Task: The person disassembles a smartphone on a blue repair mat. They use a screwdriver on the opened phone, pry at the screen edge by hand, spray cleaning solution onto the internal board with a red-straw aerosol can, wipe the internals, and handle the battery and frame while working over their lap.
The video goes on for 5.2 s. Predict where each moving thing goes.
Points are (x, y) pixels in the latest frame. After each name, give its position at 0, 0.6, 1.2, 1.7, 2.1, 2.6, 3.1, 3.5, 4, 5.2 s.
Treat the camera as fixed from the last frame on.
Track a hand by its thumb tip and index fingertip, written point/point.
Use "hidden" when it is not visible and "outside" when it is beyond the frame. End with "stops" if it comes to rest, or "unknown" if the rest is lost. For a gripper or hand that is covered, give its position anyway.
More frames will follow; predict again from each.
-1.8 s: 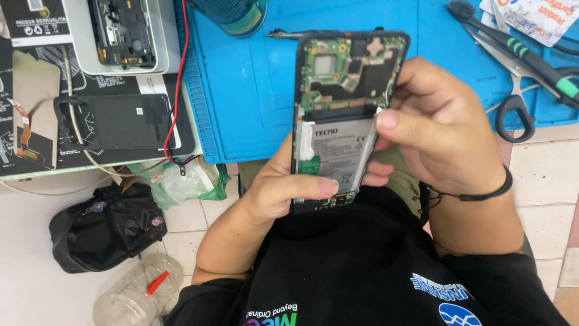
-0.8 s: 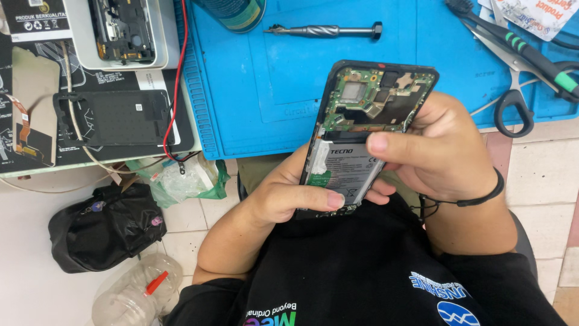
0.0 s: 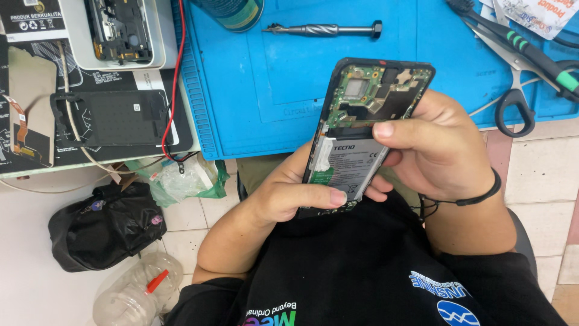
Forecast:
opened Tecno smartphone: (364, 136) (336, 75) (277, 99) (239, 121) (269, 108) (255, 118) (275, 117) (306, 108) (320, 94) (360, 92)
white charging cable: (485, 107) (485, 107) (485, 107) (431, 132) (519, 42) (459, 104) (459, 104) (459, 104) (435, 125) (465, 112)
black-handled scissors: (516, 71) (516, 71) (516, 71) (516, 71) (516, 71) (516, 71) (520, 41) outside outside outside
black and green brush: (518, 43) (518, 43) (518, 43) (518, 43) (518, 43) (518, 43) (534, 4) outside outside outside
left hand: (337, 195)/(368, 134) (363, 140)/(317, 62) (326, 143)/(303, 70) (253, 142)/(263, 63) (313, 122)/(262, 47) (297, 133)/(255, 63) (317, 138)/(276, 61) (355, 138)/(310, 60) (366, 123)/(329, 48) (415, 118)/(367, 37)
right hand: (385, 128)/(370, 107) (362, 181)/(364, 113) (322, 195)/(322, 153) (435, 135)/(435, 124) (516, 67)/(517, 48) (440, 118)/(485, 58) (517, 102)/(567, 13) (541, 23)/outside (466, 103)/(472, 97) (475, 108)/(469, 98)

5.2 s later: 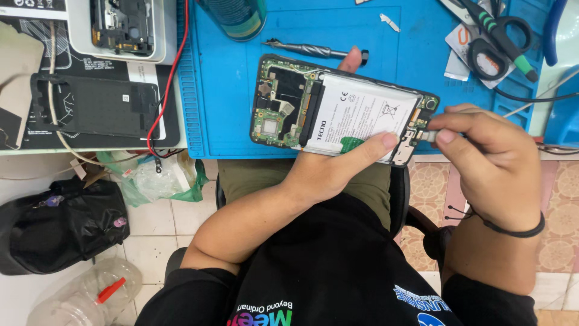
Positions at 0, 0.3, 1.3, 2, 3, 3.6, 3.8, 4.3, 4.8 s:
opened Tecno smartphone: (344, 110) (349, 108) (367, 99) (373, 91) (379, 100) (352, 115) (326, 114) (319, 100) (335, 96)
white charging cable: (432, 137) (432, 136) (499, 145) stops
left hand: (390, 139)/(353, 63) (394, 137)/(366, 68) (393, 146)/(397, 112) (359, 118)/(379, 104) (366, 135)/(381, 115) (338, 138)/(350, 141) (319, 126)/(333, 107) (318, 109)/(327, 96) unknown
right hand: (440, 136)/(436, 127) (440, 141)/(447, 129) (387, 142)/(412, 73) (373, 244)/(366, 224) (345, 161)/(355, 149) (342, 160)/(348, 146) (331, 153)/(352, 118) (349, 137)/(366, 106) (355, 137)/(370, 108)

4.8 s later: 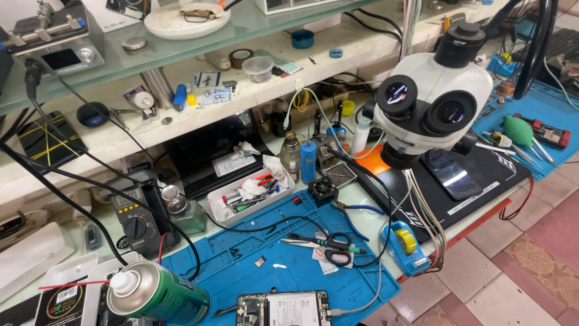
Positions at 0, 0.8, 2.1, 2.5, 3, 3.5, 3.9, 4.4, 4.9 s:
opened Tecno smartphone: (294, 308) (307, 287) (350, 236) (364, 233) (358, 242) (354, 252) (309, 283) (309, 318) (308, 323)
white charging cable: (366, 305) (366, 305) (366, 305) (366, 305) (366, 305) (366, 305) (366, 305) (366, 305) (371, 316)
right hand: outside/(330, 299) (355, 304)/(334, 281) (378, 233)/(365, 227) (389, 232)/(377, 226) (386, 242)/(372, 234) (383, 250)/(370, 240) (353, 296)/(339, 278) (377, 315)/(362, 282) (386, 318)/(380, 303)

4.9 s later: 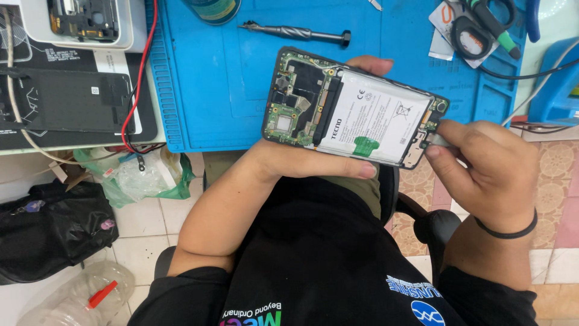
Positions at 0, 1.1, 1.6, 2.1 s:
white charging cable: (440, 141) (446, 142) (453, 149) (453, 149)
left hand: (375, 172)/(383, 76) (380, 172)/(390, 71) (376, 164)/(372, 49) (375, 161)/(354, 57)
right hand: (430, 145)/(441, 130) (435, 147)/(448, 132) (415, 160)/(445, 102) (371, 169)/(396, 88)

